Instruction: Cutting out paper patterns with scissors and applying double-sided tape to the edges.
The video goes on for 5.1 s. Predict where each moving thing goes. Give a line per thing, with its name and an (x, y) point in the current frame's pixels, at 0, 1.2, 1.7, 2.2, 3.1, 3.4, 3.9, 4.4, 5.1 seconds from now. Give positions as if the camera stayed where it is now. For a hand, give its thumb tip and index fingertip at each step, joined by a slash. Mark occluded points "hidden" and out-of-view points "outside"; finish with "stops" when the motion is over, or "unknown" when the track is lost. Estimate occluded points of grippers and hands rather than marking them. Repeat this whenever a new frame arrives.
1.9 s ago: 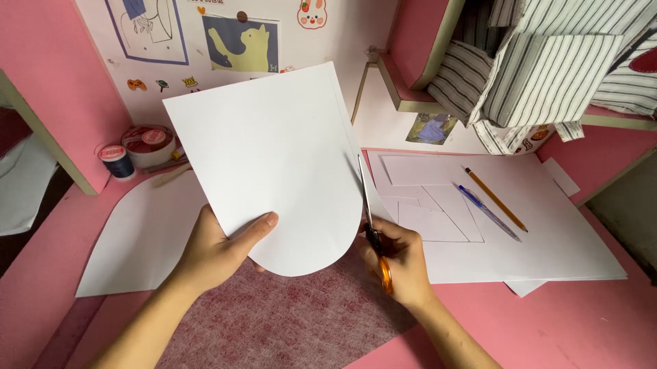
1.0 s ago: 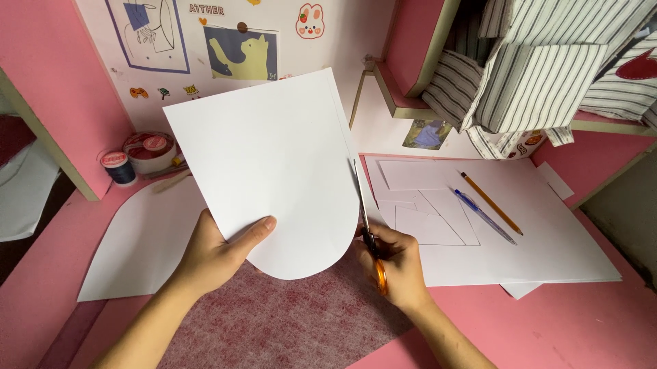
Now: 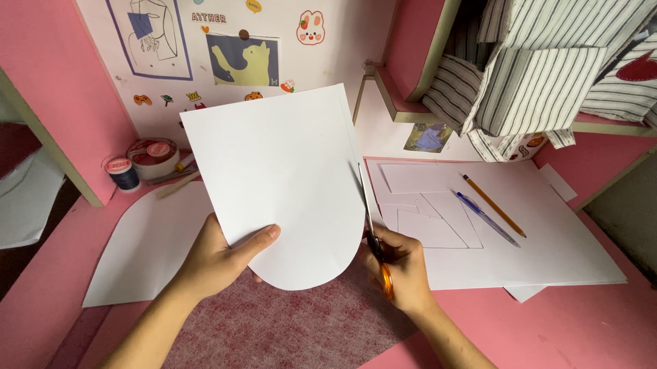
white arch-shaped paper pattern: (282, 187) (281, 189) (282, 189) (287, 194) (290, 198) (292, 200) (297, 206) (295, 205) (298, 219)
left hand: (277, 231)/(276, 222) (273, 230)/(275, 210) (274, 230)/(278, 213) (280, 234)/(283, 212) (281, 237)/(286, 214) (280, 238)/(285, 212) (284, 242)/(290, 213) (282, 241)/(289, 211) (279, 230)/(283, 222)
right hand: (361, 253)/(351, 232) (362, 255)/(353, 250) (363, 255)/(354, 253) (363, 250)/(364, 260) (362, 249)/(356, 246) (359, 246)/(353, 235) (360, 243)/(352, 241) (364, 246)/(355, 228) (359, 241)/(354, 246)

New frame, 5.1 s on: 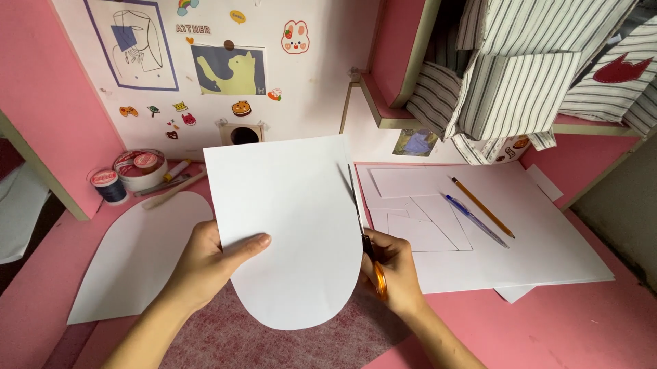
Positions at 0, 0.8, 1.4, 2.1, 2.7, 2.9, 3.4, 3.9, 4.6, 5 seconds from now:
white arch-shaped paper pattern: (287, 228) (291, 231) (297, 257) (294, 253) (294, 253) (292, 255) (292, 257) (291, 256) (298, 268) (298, 268)
orange-handled scissors: (368, 245) (370, 251) (376, 262) (371, 256) (370, 254) (367, 250) (371, 261) (369, 257) (371, 248) (371, 245)
right hand: (349, 247)/(344, 252) (348, 259)/(340, 232) (347, 259)/(342, 242) (349, 262)/(339, 240) (344, 259)/(339, 244) (350, 264)/(341, 252) (352, 268)/(338, 238) (346, 262)/(338, 236) (349, 257)/(346, 231) (355, 263)/(343, 233)

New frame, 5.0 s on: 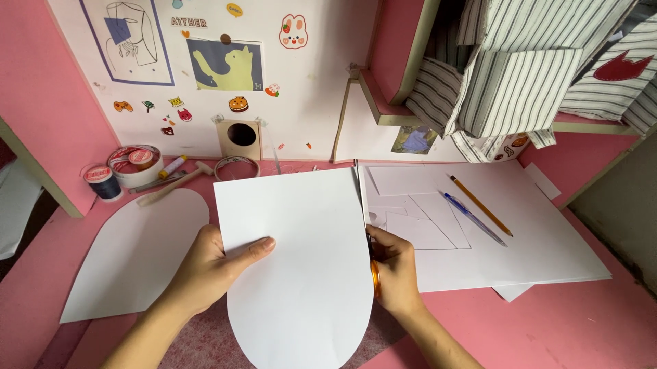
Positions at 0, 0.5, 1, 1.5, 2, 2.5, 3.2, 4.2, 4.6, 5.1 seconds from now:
white arch-shaped paper pattern: (296, 266) (293, 265) (290, 265) (243, 319) (237, 332) stops
orange-handled scissors: (370, 244) (368, 242) (378, 228) (391, 218) (365, 231) (373, 239) (359, 238) (355, 243) (331, 263) (342, 249)
U-shaped white paper offcut: hidden hidden (416, 218) (350, 245) (349, 246) (284, 291) (237, 210) (253, 219) (247, 207) (275, 214)
left hand: (273, 242)/(279, 237) (271, 242)/(278, 238) (266, 239)/(274, 233) (242, 274)/(236, 214) (329, 237)/(298, 190) (253, 264)/(269, 244) (227, 214)/(227, 217) (205, 191)/(209, 200) (219, 200)/(224, 211) (232, 207)/(237, 216)
right hand: (354, 261)/(342, 231) (352, 258)/(341, 236) (363, 232)/(362, 233) (376, 220)/(381, 219) (357, 246)/(356, 236) (351, 231)/(359, 230) (341, 251)/(342, 242) (339, 258)/(347, 267) (315, 276)/(340, 286) (324, 260)/(337, 272)

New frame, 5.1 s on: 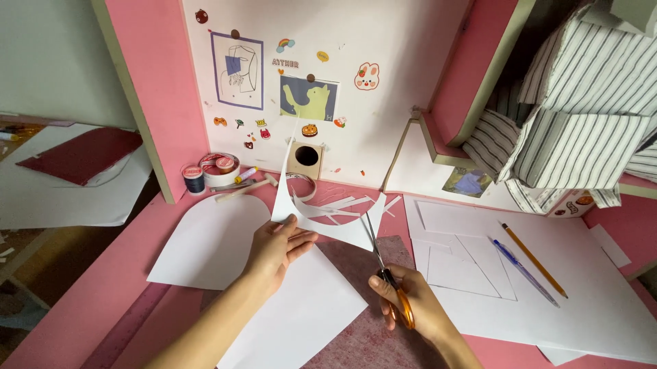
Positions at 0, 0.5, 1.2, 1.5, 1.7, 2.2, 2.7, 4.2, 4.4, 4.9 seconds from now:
orange-handled scissors: (385, 273) (382, 276) (365, 285) (377, 276) (381, 274) (369, 284) (367, 284) (369, 278) stops
U-shaped white paper offcut: (328, 230) (318, 227) (338, 234) (342, 234) (333, 238) (329, 221) (341, 233) (358, 240) (364, 242) (354, 239)
left hand: (294, 217)/(296, 225) (288, 214)/(290, 224) (325, 236)/(323, 236) (317, 225)/(314, 226) (317, 232)/(315, 233) (324, 231)/(326, 230) (337, 243)/(333, 249) (337, 243)/(343, 238) (324, 229)/(329, 223) (331, 240)/(329, 235)
right hand: (368, 279)/(377, 294) (362, 285)/(375, 299) (344, 293)/(360, 307) (357, 281)/(372, 299) (358, 281)/(377, 298) (350, 294)/(356, 300) (346, 295)/(356, 302) (350, 288)/(364, 299) (352, 282)/(363, 296) (350, 289)/(355, 296)

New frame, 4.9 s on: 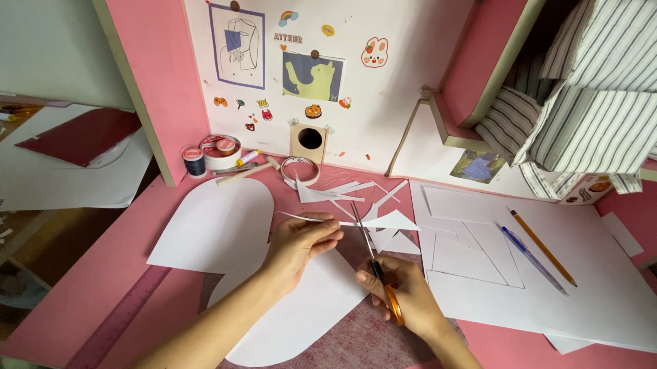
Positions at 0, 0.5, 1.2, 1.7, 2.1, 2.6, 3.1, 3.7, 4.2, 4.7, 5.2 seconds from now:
white arch-shaped paper pattern: (294, 313) (294, 313) (294, 313) (294, 313) (294, 313) (294, 313) (294, 313) (279, 296) (279, 270) (329, 216) (342, 213)
creased white arch-shaped paper pattern: (214, 228) (214, 228) (214, 228) (214, 228) (214, 228) (214, 228) (216, 221) (240, 163) (274, 169) (291, 146) (339, 209)
orange-handled scissors: (375, 264) (389, 254) (464, 245) (449, 240) (443, 239) (442, 237) (419, 242) (428, 250) stops
U-shaped white paper offcut: (359, 223) (320, 222) hidden hidden hidden hidden hidden hidden hidden hidden hidden
pile of white paper scraps: (334, 193) (334, 193) (334, 193) (353, 192) (380, 187) (369, 181) stops
left hand: (335, 224)/(333, 219) (330, 225)/(326, 215) (409, 249)/(408, 235) (357, 209)/(334, 177) (374, 193)/(361, 173) (319, 192)/(319, 198) (216, 210)/(185, 176) (223, 155)/(218, 145) (254, 161)/(254, 154) (277, 193)/(292, 184) (314, 207)/(311, 214)
right hand: (355, 274)/(359, 282) (367, 257)/(370, 264) (458, 232)/(447, 243) (439, 230)/(432, 246) (430, 231)/(426, 244) (429, 229)/(425, 242) (397, 242)/(427, 230) (317, 349)/(312, 273) (315, 317)/(307, 292) (394, 238)/(388, 231) (396, 244)/(396, 230)

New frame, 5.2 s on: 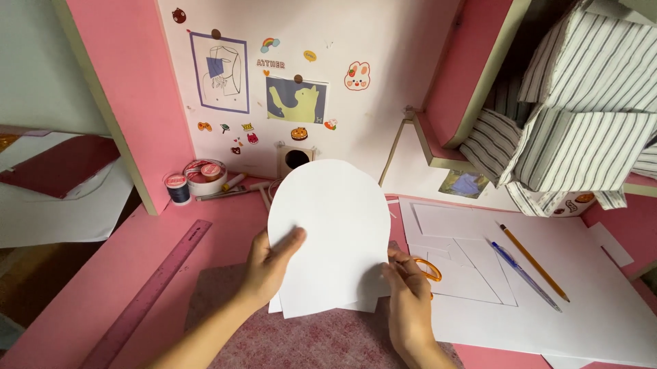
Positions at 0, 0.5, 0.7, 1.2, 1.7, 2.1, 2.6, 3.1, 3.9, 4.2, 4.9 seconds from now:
white arch-shaped paper pattern: (331, 238) (334, 259) (334, 264) (340, 263) (335, 266) (337, 245) (282, 211) (280, 206) (355, 244) (369, 279) (455, 289)
creased white arch-shaped paper pattern: (326, 236) (332, 256) (333, 261) (339, 263) (334, 267) (336, 246) (374, 255) (347, 311) (324, 347) (303, 357) (313, 341)
left hand: (300, 236)/(298, 243) (312, 250)/(312, 229) (316, 253)/(322, 248) (320, 261)/(314, 275) (321, 253)/(326, 242) (295, 226)/(279, 251) (234, 194)/(224, 179) (225, 195)/(212, 180) (299, 245)/(306, 218) (318, 289)/(327, 248) (296, 266)/(314, 255)
right hand: (386, 269)/(385, 255) (377, 268)/(379, 247) (363, 275)/(365, 258) (361, 279)/(363, 259) (348, 283)/(349, 258) (378, 254)/(383, 276) (408, 254)/(405, 251) outside/(329, 341) outside/(283, 344) (363, 347)/(377, 307) (469, 359)/(460, 302)

